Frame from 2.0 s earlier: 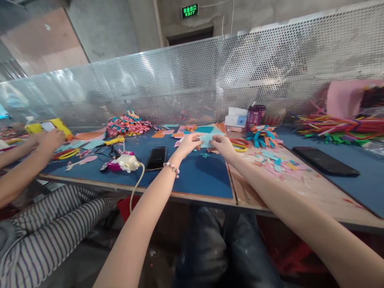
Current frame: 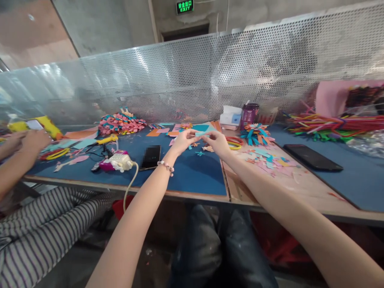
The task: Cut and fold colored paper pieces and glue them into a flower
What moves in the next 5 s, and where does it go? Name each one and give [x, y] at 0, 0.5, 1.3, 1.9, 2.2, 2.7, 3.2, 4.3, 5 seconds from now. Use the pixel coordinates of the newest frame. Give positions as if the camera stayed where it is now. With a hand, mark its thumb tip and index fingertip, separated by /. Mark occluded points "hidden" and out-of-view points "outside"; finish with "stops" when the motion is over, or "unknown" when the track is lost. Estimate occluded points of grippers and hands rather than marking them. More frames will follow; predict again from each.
left hand: [201, 138]/[201, 133] [202, 137]/[202, 134] [200, 137]/[201, 134] [200, 138]/[201, 135] [201, 138]/[201, 135] [201, 139]/[201, 136] [201, 138]/[202, 136] [201, 141]/[201, 142] [201, 138]/[202, 138]

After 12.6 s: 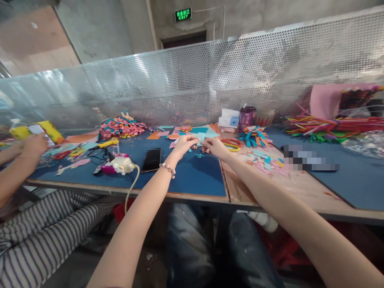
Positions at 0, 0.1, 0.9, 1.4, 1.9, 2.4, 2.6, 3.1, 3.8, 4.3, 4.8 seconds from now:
left hand: [201, 140]/[201, 141] [201, 139]/[201, 141] [201, 140]/[198, 144] [200, 142]/[201, 141] [198, 141]/[199, 140] [199, 140]/[201, 137] [199, 138]/[200, 136] [196, 133]/[198, 133] [197, 138]/[193, 133] [200, 139]/[196, 135] [201, 141]/[199, 137]
right hand: [200, 143]/[203, 147] [201, 143]/[205, 149] [201, 143]/[202, 137] [205, 142]/[206, 137] [202, 143]/[199, 140] [202, 140]/[204, 137] [202, 141]/[202, 142] [203, 143]/[197, 136] [201, 141]/[201, 143] stops

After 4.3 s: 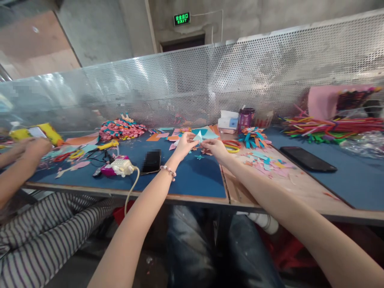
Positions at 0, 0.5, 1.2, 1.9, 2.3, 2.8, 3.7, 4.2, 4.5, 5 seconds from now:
left hand: [200, 141]/[196, 137] [201, 142]/[199, 139] [201, 144]/[200, 139] [200, 143]/[203, 139] [200, 144]/[203, 141] [200, 145]/[197, 137] [200, 145]/[199, 140] [201, 145]/[202, 141] [199, 144]/[203, 142] [200, 147]/[202, 145]

